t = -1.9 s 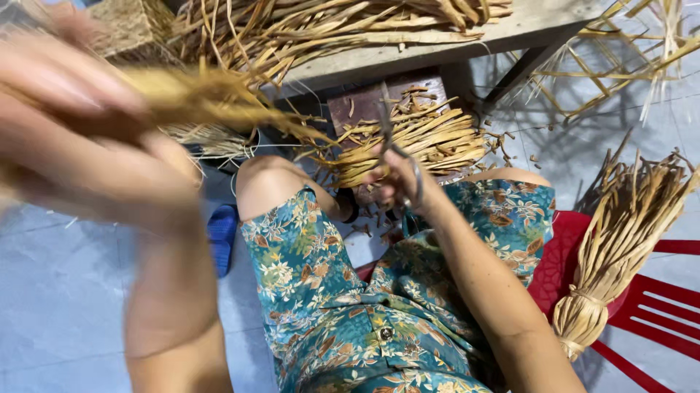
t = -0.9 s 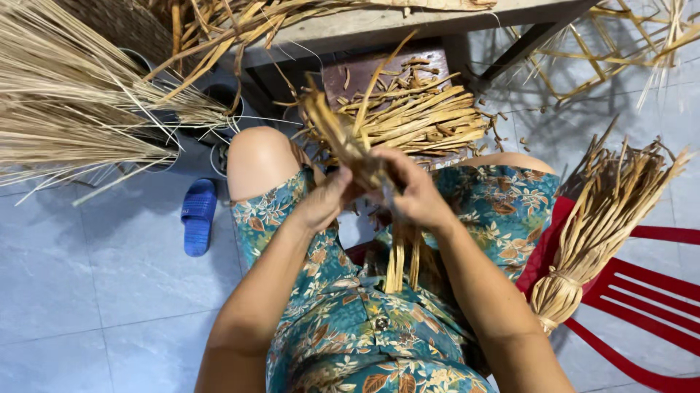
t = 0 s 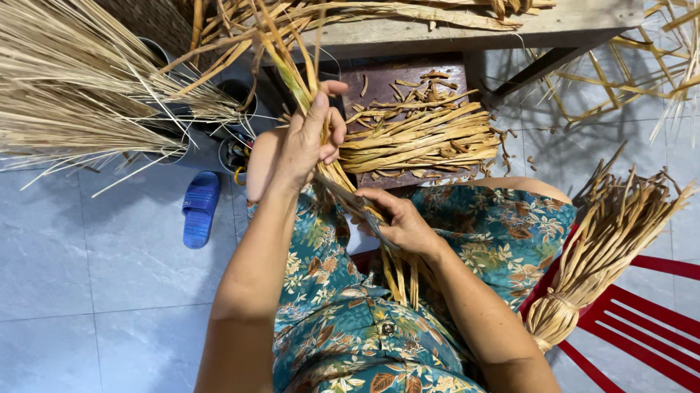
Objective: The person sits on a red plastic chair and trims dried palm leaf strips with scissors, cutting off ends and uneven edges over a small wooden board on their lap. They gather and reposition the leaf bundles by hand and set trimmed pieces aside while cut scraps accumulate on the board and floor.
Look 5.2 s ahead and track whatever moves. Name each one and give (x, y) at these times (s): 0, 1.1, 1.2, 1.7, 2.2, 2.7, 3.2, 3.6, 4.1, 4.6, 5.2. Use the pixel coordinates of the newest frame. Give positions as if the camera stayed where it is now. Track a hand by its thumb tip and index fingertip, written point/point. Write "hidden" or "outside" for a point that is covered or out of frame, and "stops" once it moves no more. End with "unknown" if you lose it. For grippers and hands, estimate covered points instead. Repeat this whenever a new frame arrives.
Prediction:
metal scissors: (361, 207) (408, 176) (416, 168) (427, 156) (431, 161) (412, 174) (411, 179) (411, 178) (415, 175) (424, 168) (424, 172)
loose bundle of dried leaf strips: (323, 158) (335, 145) (334, 144) (311, 130) (315, 126) (334, 143) (338, 146) (341, 146) (354, 153) (363, 155) (318, 141)
left hand: (321, 96)/(345, 95) (363, 138)/(366, 140) (357, 131)/(368, 126) (303, 97)/(324, 94) (320, 115)/(336, 110) (350, 139)/(343, 154) (351, 142)/(342, 165) (354, 140)/(359, 149) (369, 151)/(357, 158) (370, 151)/(361, 163) (332, 127)/(346, 124)
right hand: (362, 228)/(357, 195) (396, 200)/(403, 167) (403, 196)/(408, 164) (414, 175)/(416, 155) (414, 179)/(422, 152) (399, 199)/(410, 161) (401, 210)/(408, 165) (400, 208)/(414, 170) (401, 205)/(411, 166) (408, 195)/(418, 165) (417, 189)/(409, 173)

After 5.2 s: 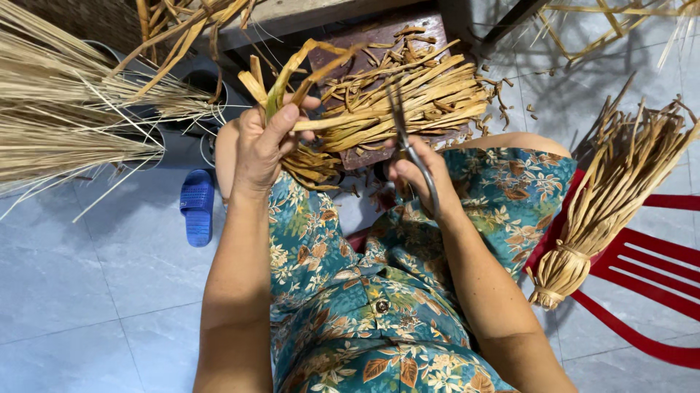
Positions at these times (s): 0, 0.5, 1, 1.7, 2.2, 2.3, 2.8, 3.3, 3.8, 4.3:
metal scissors: (404, 142) (416, 139) (366, 175) (346, 152) (354, 158) (353, 149) (400, 130) (347, 176) (385, 124) outside
loose bundle of dried leaf strips: (282, 126) (293, 133) (265, 136) (281, 144) (265, 144) (264, 144) (251, 129) (311, 132) (163, 138) hidden
left hand: (294, 109)/(311, 103) (300, 134)/(312, 126) (252, 143)/(280, 142) (268, 158)/(286, 154) (247, 156)/(273, 162) (246, 157)/(271, 162) (221, 103)/(252, 99) (305, 119)/(320, 91) (44, 110)/(15, 37) outside
right hand: (398, 161)/(390, 144) (409, 153)/(397, 144) (361, 172)/(349, 177) (353, 151)/(333, 164) (369, 155)/(340, 167) (370, 139)/(338, 157) (382, 140)/(383, 126) (324, 192)/(341, 142) (392, 155)/(396, 109) outside

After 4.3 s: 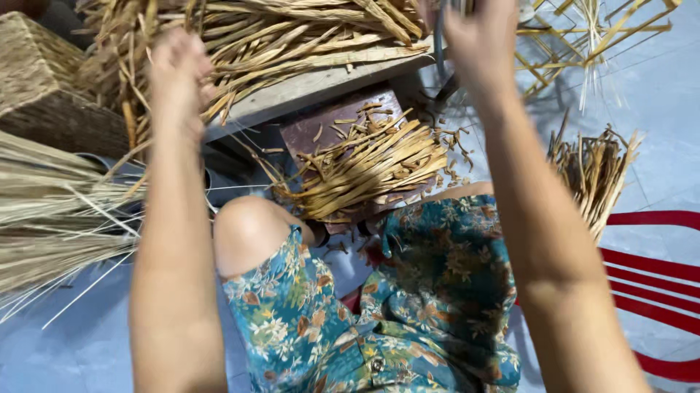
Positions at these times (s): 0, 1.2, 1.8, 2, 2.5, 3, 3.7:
metal scissors: (441, 27) (493, 121) (444, 116) (453, 122) (415, 138) (420, 144) (497, 135)
single dried leaf strip: hidden (355, 139) (404, 151) (392, 132) (401, 123) (401, 126) hidden
left hand: (197, 49)/(188, 39) (362, 135)/(361, 135) (407, 156)/(410, 149) (392, 135)/(396, 129) (399, 130)/(393, 130) (402, 128)/(396, 127) (387, 163)/(382, 153)
right hand: (446, 7)/outside (478, 111)/(482, 106) (422, 134)/(442, 105) (424, 142)/(447, 106) (390, 169)/(423, 125) (399, 158)/(418, 133) (503, 122)/(481, 114)

